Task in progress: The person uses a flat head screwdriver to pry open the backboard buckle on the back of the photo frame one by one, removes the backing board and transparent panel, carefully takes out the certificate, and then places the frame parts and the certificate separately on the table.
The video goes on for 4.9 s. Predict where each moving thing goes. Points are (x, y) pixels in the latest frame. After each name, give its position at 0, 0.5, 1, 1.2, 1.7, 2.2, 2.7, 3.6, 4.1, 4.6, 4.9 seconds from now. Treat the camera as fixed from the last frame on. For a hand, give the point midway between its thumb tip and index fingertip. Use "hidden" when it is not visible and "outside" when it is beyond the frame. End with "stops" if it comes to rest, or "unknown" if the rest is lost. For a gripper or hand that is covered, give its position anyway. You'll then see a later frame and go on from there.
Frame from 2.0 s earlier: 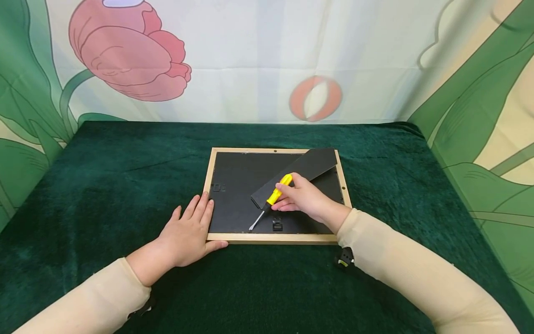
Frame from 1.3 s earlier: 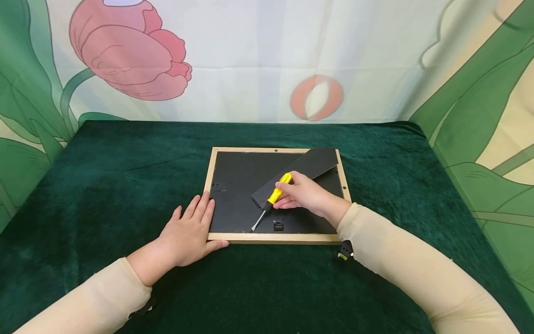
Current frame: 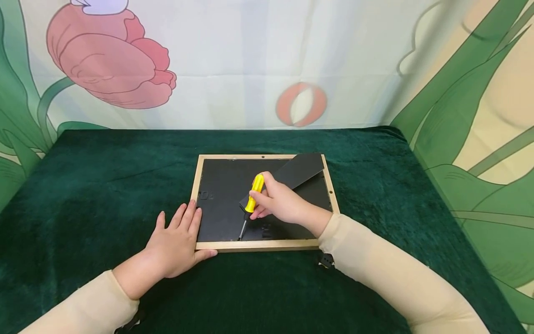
yellow-handled flat head screwdriver: (251, 203) (243, 210) (237, 217) (239, 219) (240, 231) (253, 212) (243, 197) (229, 197) (228, 200) (217, 198) (206, 196)
right hand: (252, 191) (243, 196) (236, 215) (237, 218) (238, 227) (254, 202) (247, 189) (237, 192) (235, 195) (224, 196) (211, 192)

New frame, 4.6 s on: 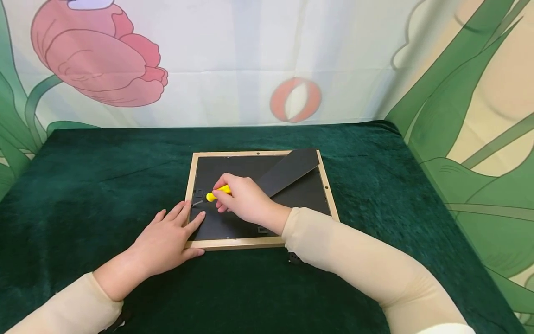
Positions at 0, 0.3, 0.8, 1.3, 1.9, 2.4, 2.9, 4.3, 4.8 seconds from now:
yellow-handled flat head screwdriver: (212, 197) (200, 195) (184, 186) (184, 188) (185, 190) (227, 174) (219, 177) (238, 173) (256, 161)
right hand: (219, 194) (205, 190) (190, 187) (178, 186) (187, 191) (230, 171) (226, 175) (242, 171) (258, 164)

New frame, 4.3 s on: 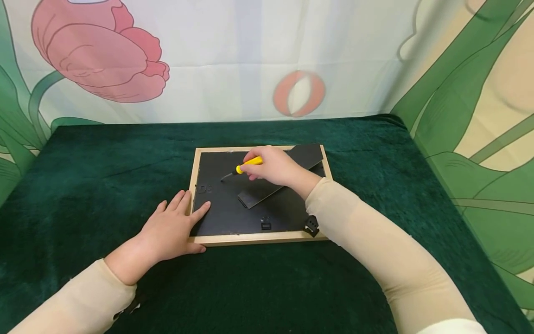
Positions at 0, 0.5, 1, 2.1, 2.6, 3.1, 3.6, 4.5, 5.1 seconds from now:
yellow-handled flat head screwdriver: (240, 169) (258, 157) (282, 158) (314, 156) (310, 156) (303, 150) (336, 146) (289, 147) (298, 149)
right hand: (245, 167) (261, 160) (282, 161) (312, 160) (308, 161) (304, 152) (331, 140) (292, 155) (297, 155)

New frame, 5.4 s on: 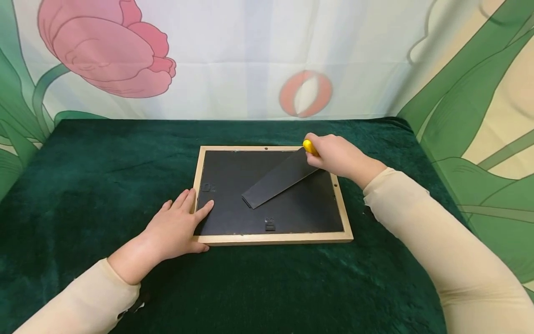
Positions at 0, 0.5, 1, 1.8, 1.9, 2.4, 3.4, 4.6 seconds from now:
yellow-handled flat head screwdriver: (309, 147) (309, 150) (293, 157) (309, 148) (313, 145) (337, 142) (339, 148) (341, 176)
right hand: (305, 155) (305, 158) (296, 162) (306, 156) (309, 153) (327, 148) (330, 147) (330, 178)

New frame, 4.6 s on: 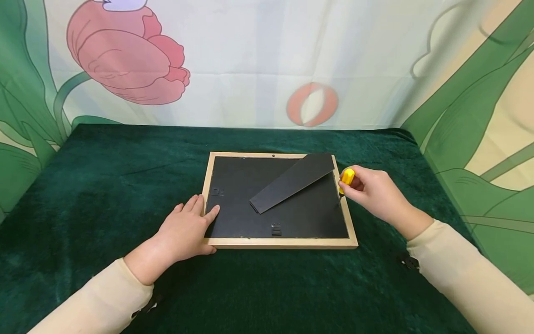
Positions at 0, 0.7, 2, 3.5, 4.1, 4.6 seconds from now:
yellow-handled flat head screwdriver: (345, 182) (306, 189) (311, 179) (352, 169) (363, 176) (370, 187)
right hand: (335, 184) (307, 193) (307, 188) (340, 168) (351, 167) (356, 170)

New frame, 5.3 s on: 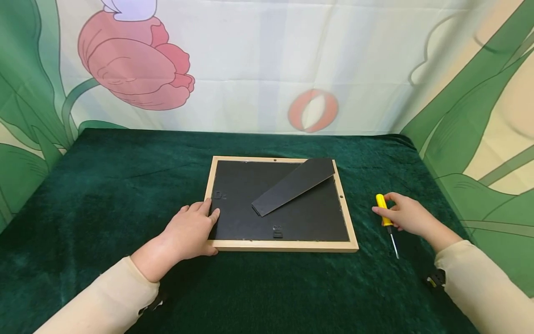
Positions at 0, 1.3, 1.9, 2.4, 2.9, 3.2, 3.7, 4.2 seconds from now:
yellow-handled flat head screwdriver: (386, 220) (376, 254) stops
right hand: (369, 202) (358, 228) (357, 226) (339, 177) (327, 162) (329, 161) stops

